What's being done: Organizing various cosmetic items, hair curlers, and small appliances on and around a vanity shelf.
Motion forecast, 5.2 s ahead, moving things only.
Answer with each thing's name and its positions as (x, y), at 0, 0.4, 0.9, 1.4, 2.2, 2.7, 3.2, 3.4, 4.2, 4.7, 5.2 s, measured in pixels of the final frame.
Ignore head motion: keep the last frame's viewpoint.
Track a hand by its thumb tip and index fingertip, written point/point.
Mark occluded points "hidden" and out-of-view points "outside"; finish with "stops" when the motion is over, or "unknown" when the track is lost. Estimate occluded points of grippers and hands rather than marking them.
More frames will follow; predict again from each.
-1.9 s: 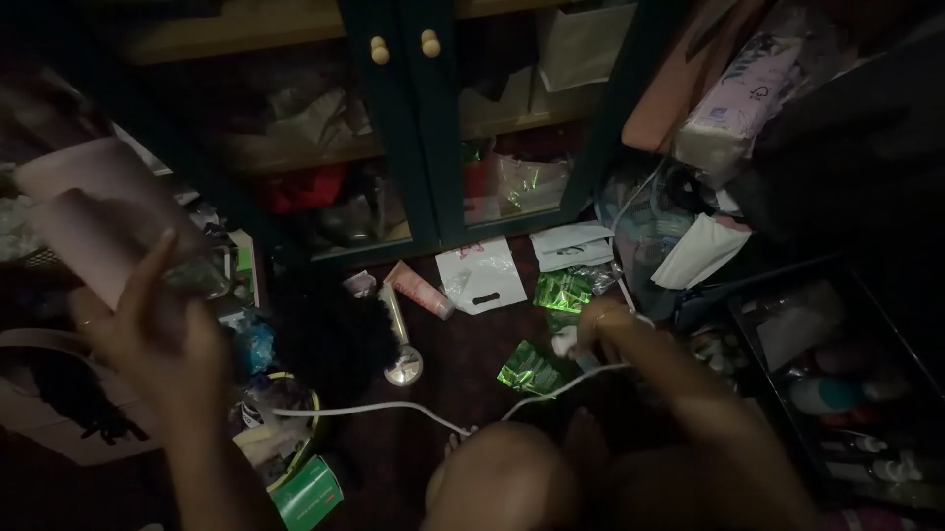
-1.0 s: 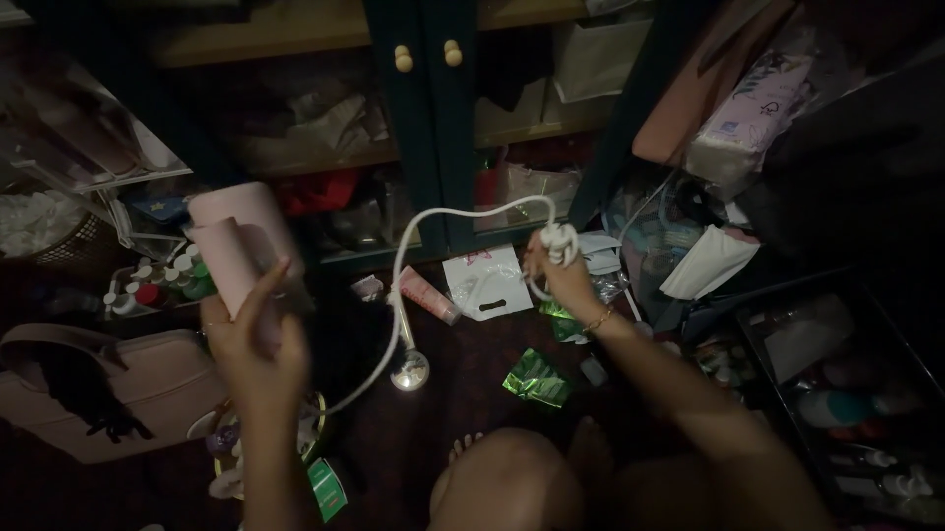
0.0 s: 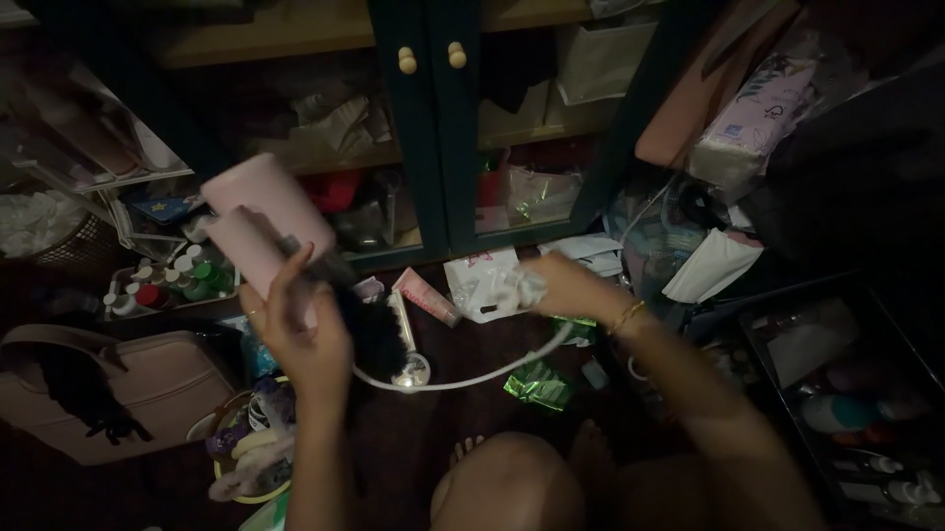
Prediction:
pink folding hair dryer with white cord: (272, 233) (166, 245) (143, 246) (120, 259) (336, 244) (428, 245) (541, 254) (549, 249) (776, 247) outside outside
left hand: (321, 287)/(310, 251) (259, 280)/(233, 263) (244, 287)/(219, 274) (237, 298)/(221, 289) (397, 299)/(309, 298) (452, 305)/(423, 275) (512, 298)/(507, 256) (540, 293)/(537, 253) (782, 320)/(781, 280) outside outside
right hand: (518, 311)/(517, 294) (547, 395)/(526, 396) (534, 342)/(526, 343) (543, 294)/(516, 328) (520, 258)/(520, 279) (517, 270)/(509, 249) (524, 294)/(520, 279) (558, 302)/(556, 277) (881, 436)/outside outside outside

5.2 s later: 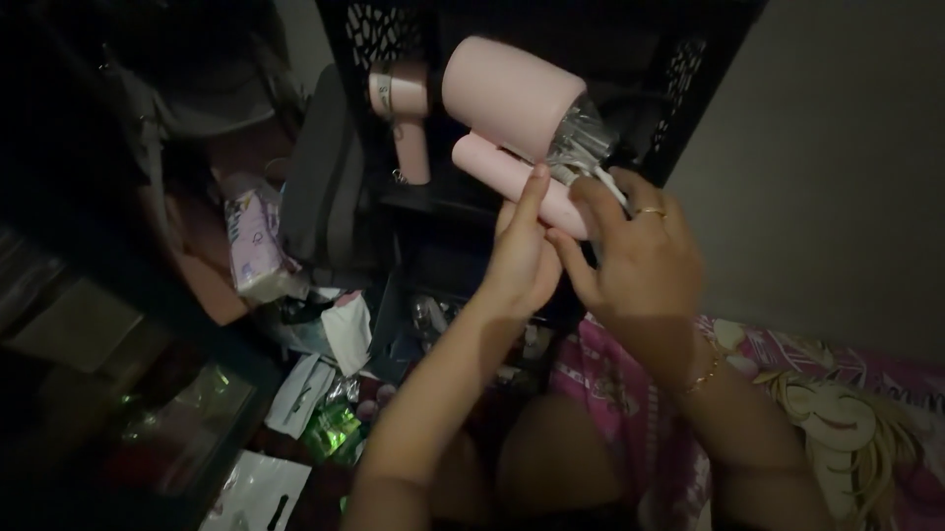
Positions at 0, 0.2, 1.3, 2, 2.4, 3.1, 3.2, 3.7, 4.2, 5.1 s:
pink folding hair dryer with white cord: (520, 130) (518, 128) (507, 99) (482, 116) (480, 127) (490, 136) (487, 132) (482, 138) stops
left hand: (533, 172)/(558, 157) (533, 160)/(559, 146) (515, 119)/(547, 120) (484, 129)/(507, 128) (490, 145)/(495, 138) (526, 197)/(507, 144) (529, 192)/(527, 143) (528, 212)/(547, 191) (525, 214)/(541, 200) (559, 199)/(517, 150)
right hand: (556, 237)/(582, 185) (560, 221)/(578, 166) (542, 159)/(563, 117) (517, 170)/(529, 136) (516, 180)/(534, 149) (539, 207)/(528, 152) (556, 217)/(539, 169) (608, 238)/(602, 214) (632, 251)/(606, 219) (566, 211)/(616, 147)

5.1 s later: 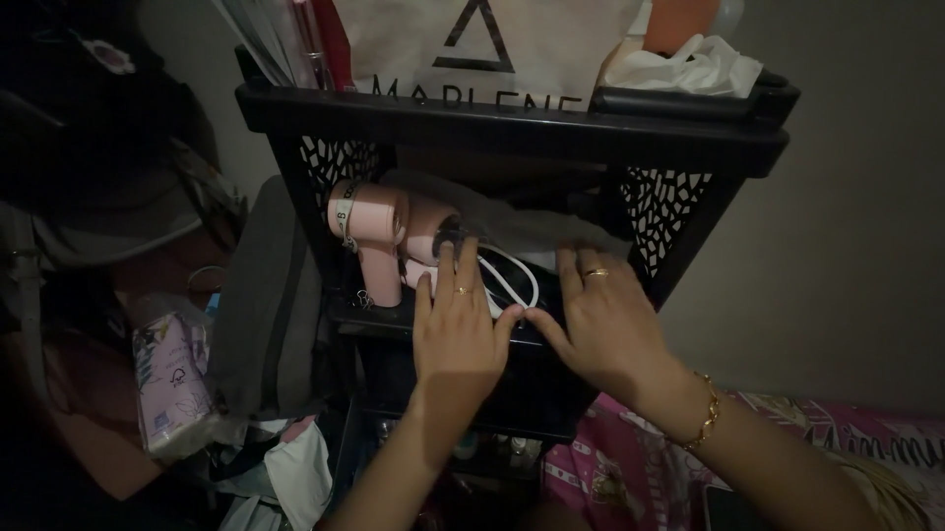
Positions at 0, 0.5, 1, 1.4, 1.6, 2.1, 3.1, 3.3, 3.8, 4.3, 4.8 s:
left hand: (517, 302)/(468, 255) (489, 344)/(465, 276) (419, 442)/(387, 377) (334, 523)/(279, 456) outside outside outside outside outside outside outside
right hand: (526, 314)/(568, 246) (491, 344)/(498, 273) (425, 440)/(408, 382) (337, 516)/(310, 458) outside outside outside outside outside outside outside

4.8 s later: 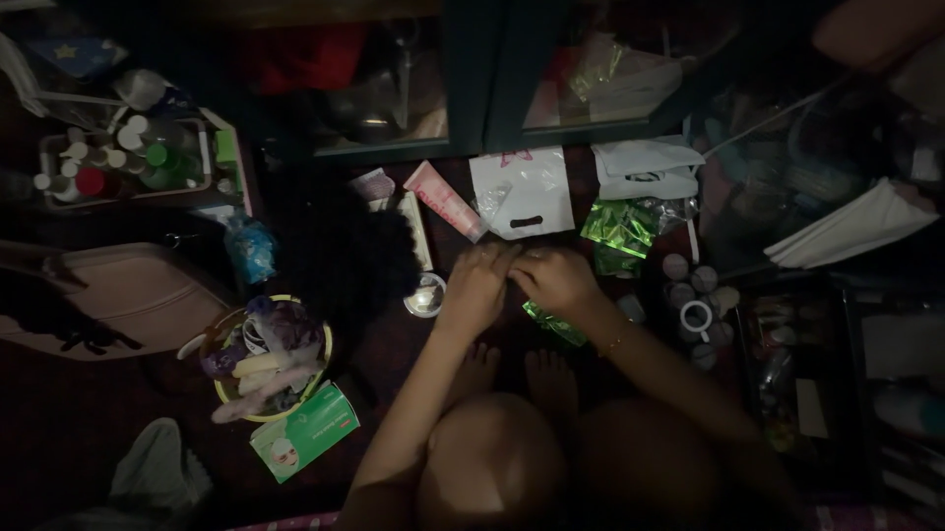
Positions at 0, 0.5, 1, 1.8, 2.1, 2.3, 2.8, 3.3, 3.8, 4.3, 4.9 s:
clear phone case with white ring: (695, 316) (695, 316) (695, 316) (695, 316) (695, 316) (694, 317) (678, 306) (704, 315) outside outside hidden
left hand: (501, 279)/(516, 248) (518, 273)/(522, 221) (541, 278)/(537, 215) (623, 287)/(674, 236) (630, 296)/(680, 247) (626, 300)/(669, 244) (634, 276)/(620, 254) (662, 275)/(680, 270) outside outside outside
right hand: (513, 275)/(515, 267) (518, 270)/(529, 214) (550, 271)/(578, 213) (657, 312)/(719, 263) (672, 326)/(721, 274) (671, 324)/(717, 280) (653, 329)/(686, 267) (699, 355)/(749, 288) outside unknown

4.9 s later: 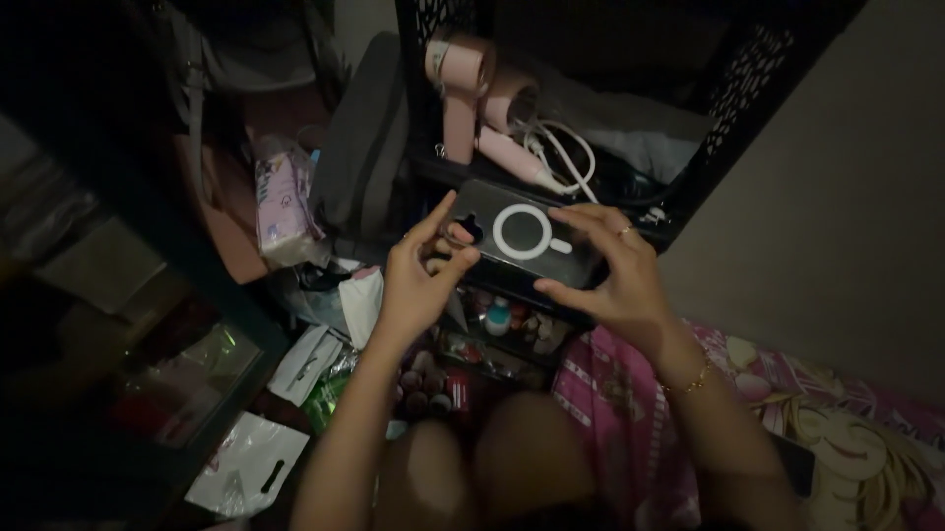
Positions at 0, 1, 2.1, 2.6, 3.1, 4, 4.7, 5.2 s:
clear phone case with white ring: (521, 233) (499, 144) (486, 153) (491, 153) (491, 153) hidden hidden hidden
left hand: (475, 252)/(451, 193) (477, 191)/(439, 132) (476, 196)/(454, 128) (481, 199)/(458, 130) (457, 239)/(437, 173) (361, 362)/(328, 314) (357, 373)/(356, 339) (328, 412)/(321, 374)
right hand: (536, 283)/(552, 210) (534, 190)/(520, 126) (548, 191)/(505, 153) (512, 195)/(519, 125) (463, 244)/(452, 177) (365, 354)/(330, 311) (378, 356)/(353, 334) (363, 392)/(338, 375)

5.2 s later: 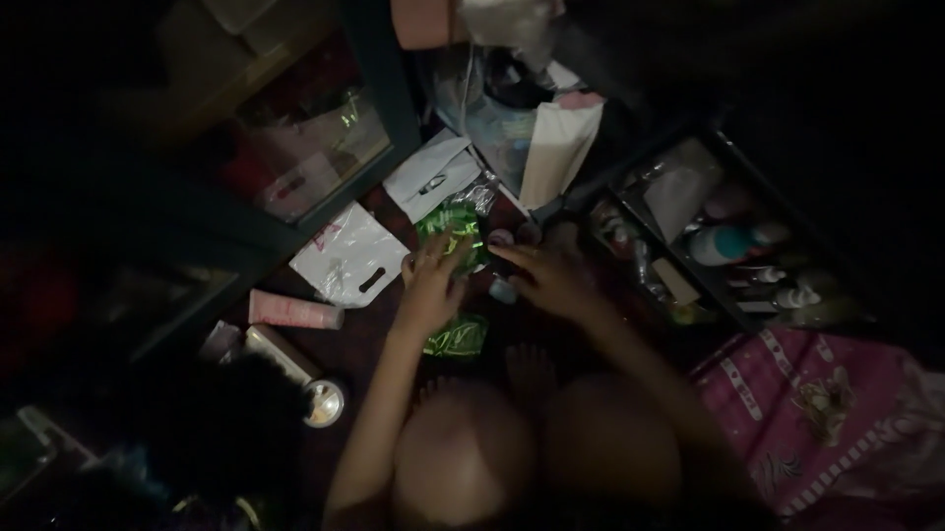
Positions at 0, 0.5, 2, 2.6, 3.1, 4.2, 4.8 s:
bunch of hair rollers: (532, 245) (532, 245) (553, 256) (568, 258) (570, 267) (563, 287) (577, 288)
left hand: (463, 284)/(473, 240) (421, 317)/(407, 281) (510, 261)/(515, 227) (515, 270)/(521, 230) (502, 290)/(497, 239) (496, 339)/(466, 248) (500, 343)/(467, 249)
right hand: (509, 281)/(490, 249) (483, 307)/(471, 280) (577, 287)/(592, 254) (580, 291)/(587, 269) (586, 310)/(618, 252) (591, 328)/(593, 224) (596, 338)/(592, 222)

